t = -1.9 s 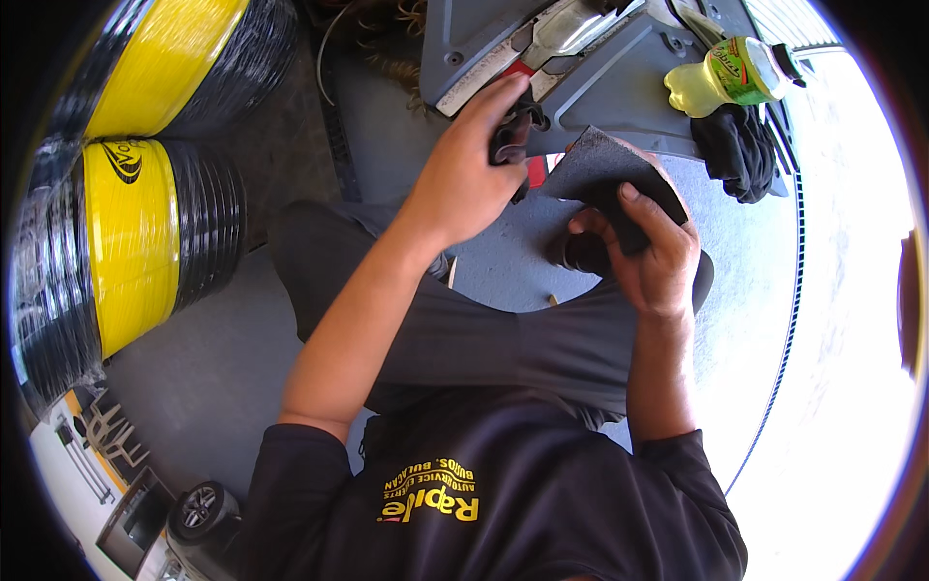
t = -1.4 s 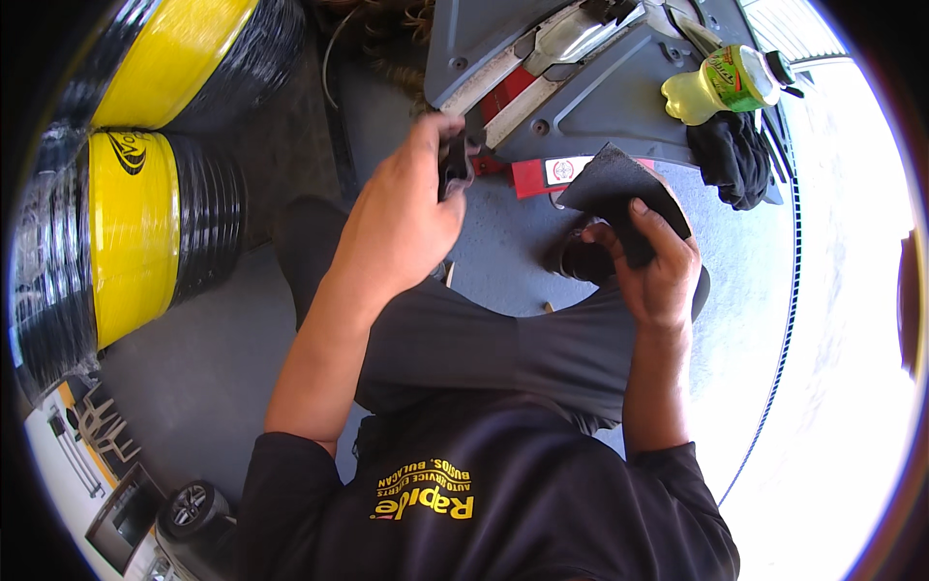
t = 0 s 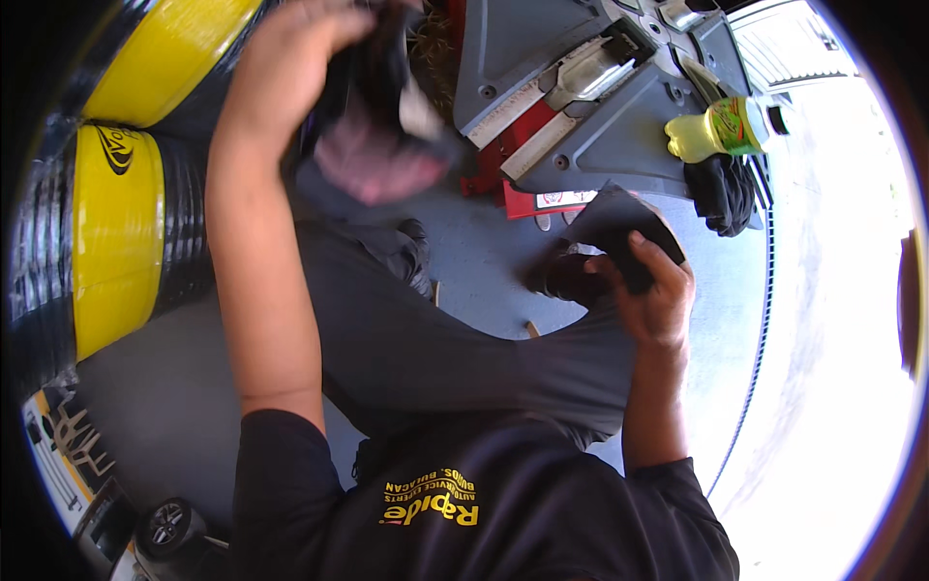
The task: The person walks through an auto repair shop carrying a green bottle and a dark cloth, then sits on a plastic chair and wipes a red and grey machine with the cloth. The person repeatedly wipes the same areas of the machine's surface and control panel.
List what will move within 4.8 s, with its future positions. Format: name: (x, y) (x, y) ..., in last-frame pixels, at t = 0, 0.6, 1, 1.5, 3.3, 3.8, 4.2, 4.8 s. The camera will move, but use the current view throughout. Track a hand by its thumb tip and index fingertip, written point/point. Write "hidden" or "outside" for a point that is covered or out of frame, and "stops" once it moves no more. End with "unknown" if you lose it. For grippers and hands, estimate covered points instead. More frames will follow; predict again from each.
dark grey sandpaper sheet: (624, 232) (660, 128) (551, 79) (535, 168) (650, 225) (566, 197) (556, 217) (458, 135)
crumpled grey rag: (377, 123) (444, 47) (440, 40) hidden (550, 31) (532, 21) (528, 6) (528, 6)
left hand: (353, 23)/(393, 11) outside outside outside (585, 108)/(602, 74) (481, 52)/(530, 31) (524, 168)/(542, 142) (458, 73)/(513, 63)
right hand: (639, 243)/(617, 204) (667, 133)/(654, 107) (611, 90)/(551, 72) (561, 201)/(543, 150) (673, 228)/(654, 179) (592, 226)/(591, 159) (577, 204)/(562, 169) (739, 178)/(768, 173)

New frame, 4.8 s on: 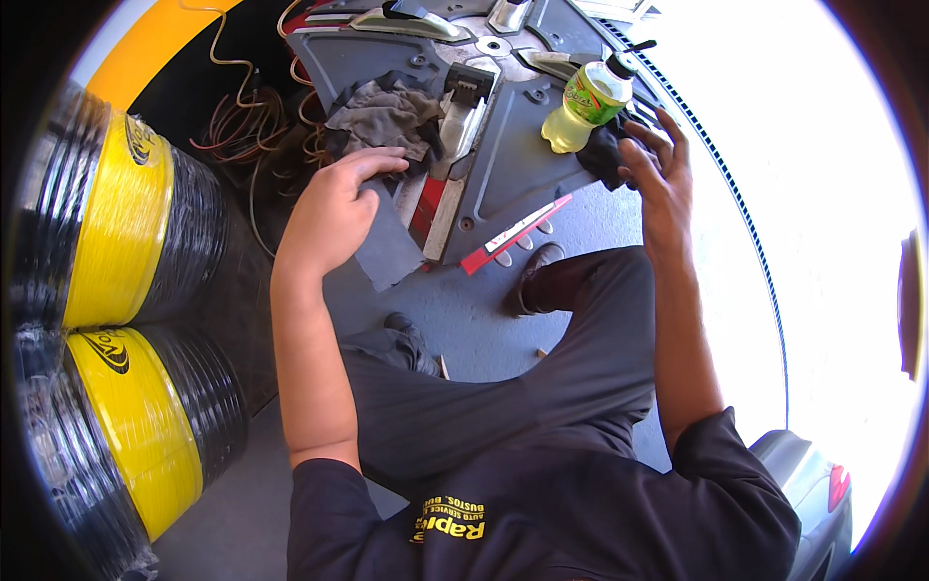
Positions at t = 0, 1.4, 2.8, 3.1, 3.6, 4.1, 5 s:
dark grey sandpaper sheet: (385, 244) (313, 240) (401, 185) hidden hidden hidden (448, 272)
green plastic soda bottle: (588, 102) (457, 201) (561, 140) (572, 146) (599, 135) (584, 129) (592, 126)
left hand: (359, 195)/(397, 162) (297, 213)/(311, 161) (410, 194)/(405, 170) (375, 284)/(392, 214) (360, 280)/(383, 216) (355, 277)/(387, 201) (415, 247)/(435, 218)
right hand: (624, 142)/(653, 115) (495, 214)/(445, 164) (549, 168)/(561, 110) (560, 173)/(565, 115) (587, 150)/(594, 90) (573, 122)/(586, 80) (475, 290)/(441, 229)

